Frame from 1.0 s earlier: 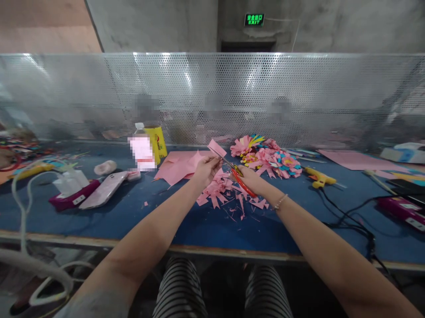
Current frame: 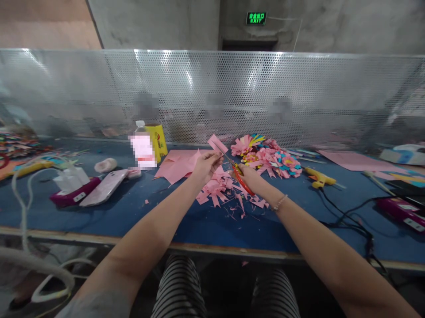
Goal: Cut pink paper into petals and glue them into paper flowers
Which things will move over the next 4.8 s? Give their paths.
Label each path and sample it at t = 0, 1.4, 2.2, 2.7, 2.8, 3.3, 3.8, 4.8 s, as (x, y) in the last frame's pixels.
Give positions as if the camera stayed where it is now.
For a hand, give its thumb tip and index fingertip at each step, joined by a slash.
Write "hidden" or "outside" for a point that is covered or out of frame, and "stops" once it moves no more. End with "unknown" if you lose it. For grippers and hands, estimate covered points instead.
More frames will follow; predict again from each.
red and yellow scissors: (238, 173) hidden (236, 175) (236, 174) (236, 175) (238, 175) (245, 176) (253, 189)
small pink paper petal piece: (217, 145) (218, 147) (219, 149) (223, 152) (223, 152) (227, 156) (222, 156) (218, 156)

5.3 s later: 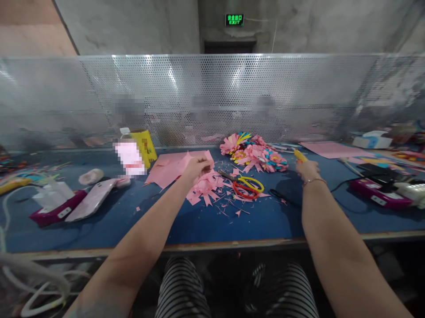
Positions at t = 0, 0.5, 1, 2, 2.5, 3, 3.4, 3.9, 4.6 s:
yellow hot glue gun: (289, 153) (280, 139) (244, 148) (237, 152) (237, 151) (237, 151) (237, 160) (236, 169) hidden
small pink paper petal piece: (209, 158) (211, 161) (214, 165) (216, 166) (216, 166) (215, 166) (216, 165) stops
left hand: (214, 163)/(209, 162) (216, 164)/(212, 166) (217, 168)/(213, 171) (220, 171)/(216, 173) (218, 170)/(216, 172) (218, 169)/(214, 171) (217, 167)/(214, 168) (218, 166)/(215, 166) (222, 167)/(218, 166)

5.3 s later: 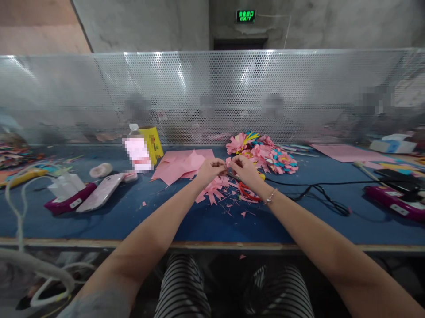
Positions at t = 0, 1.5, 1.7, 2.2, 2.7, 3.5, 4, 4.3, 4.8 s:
yellow hot glue gun: hidden hidden hidden hidden hidden (245, 169) (249, 164) (251, 161) (249, 148)
right hand: (229, 163)/(233, 165) (229, 160)/(231, 162) (229, 161)/(231, 163) (230, 160)/(232, 162) (229, 161)/(232, 162) (249, 171)/(250, 169) unknown

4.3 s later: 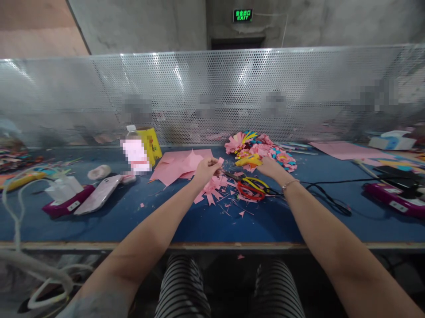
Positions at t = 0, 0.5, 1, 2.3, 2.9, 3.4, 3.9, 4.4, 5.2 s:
yellow hot glue gun: (250, 161) (247, 147) (245, 148) (246, 149) (245, 170) hidden hidden hidden (243, 172)
small pink paper petal piece: (220, 163) (223, 165) (222, 165) (221, 165) (222, 165) (223, 163) (224, 162) (228, 160) (234, 157)
pink paper flower: (212, 185) (212, 185) (212, 185) (212, 185) (212, 185) (212, 185) (212, 185) (212, 185) (211, 176)
left hand: (221, 164)/(220, 164) (224, 168)/(223, 167) (224, 167)/(224, 167) (223, 166)/(221, 166) (225, 170)/(222, 168) (227, 166)/(221, 166) (227, 167)/(222, 165) (212, 172)/(215, 165) (208, 169)/(208, 166)
right hand: (257, 166)/(255, 166) (246, 159)/(257, 149) (249, 159)/(255, 149) (251, 159)/(256, 150) (242, 169)/(245, 167) (227, 168)/(230, 164) (227, 165)/(231, 165) (230, 164)/(235, 164) (235, 160)/(240, 160)

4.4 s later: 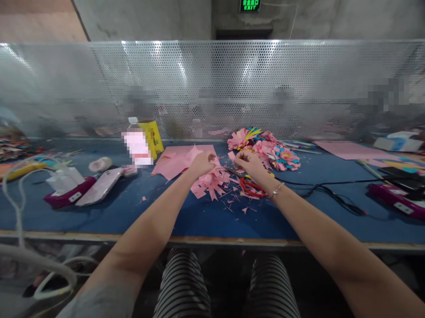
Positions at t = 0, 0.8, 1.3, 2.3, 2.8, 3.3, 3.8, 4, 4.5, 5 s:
small pink paper petal piece: (232, 156) (238, 153) (247, 147) (226, 167) (230, 161) hidden hidden hidden hidden hidden
pink paper flower: (212, 179) (215, 171) (216, 155) (215, 140) (223, 141) (227, 142) stops
left hand: (215, 167)/(218, 160) (211, 164)/(211, 161) (211, 155)/(210, 144) (212, 148)/(203, 142) (221, 151)/(210, 149) (224, 152)/(215, 149) stops
right hand: (234, 160)/(238, 161) (239, 156)/(244, 157) (248, 148)/(254, 151) (228, 169)/(233, 168) (230, 164)/(236, 163) (234, 157)/(242, 155) (237, 156)/(246, 154) (237, 156)/(242, 153) stops

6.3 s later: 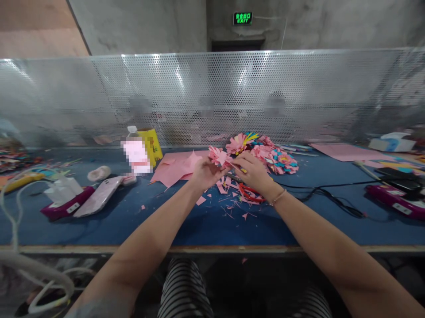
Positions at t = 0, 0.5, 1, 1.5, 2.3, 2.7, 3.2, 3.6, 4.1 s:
red and yellow scissors: (248, 191) (248, 191) (248, 191) (248, 191) (248, 191) (248, 191) (247, 186) (247, 186) (246, 181)
pink paper flower: (220, 158) (220, 164) (219, 163) (219, 163) (218, 163) (208, 162) hidden hidden hidden
left hand: (216, 158)/(219, 158) (213, 152)/(225, 152) (215, 154)/(226, 151) (217, 154)/(227, 151) (214, 153)/(221, 151) (209, 152)/(212, 150) unknown
right hand: (234, 167)/(228, 167) (233, 171)/(226, 169) (232, 173)/(224, 167) (232, 174)/(224, 169) (231, 174)/(225, 167) (236, 172)/(231, 168) (248, 188)/(244, 182) (252, 190)/(244, 181) (239, 175)/(246, 171)

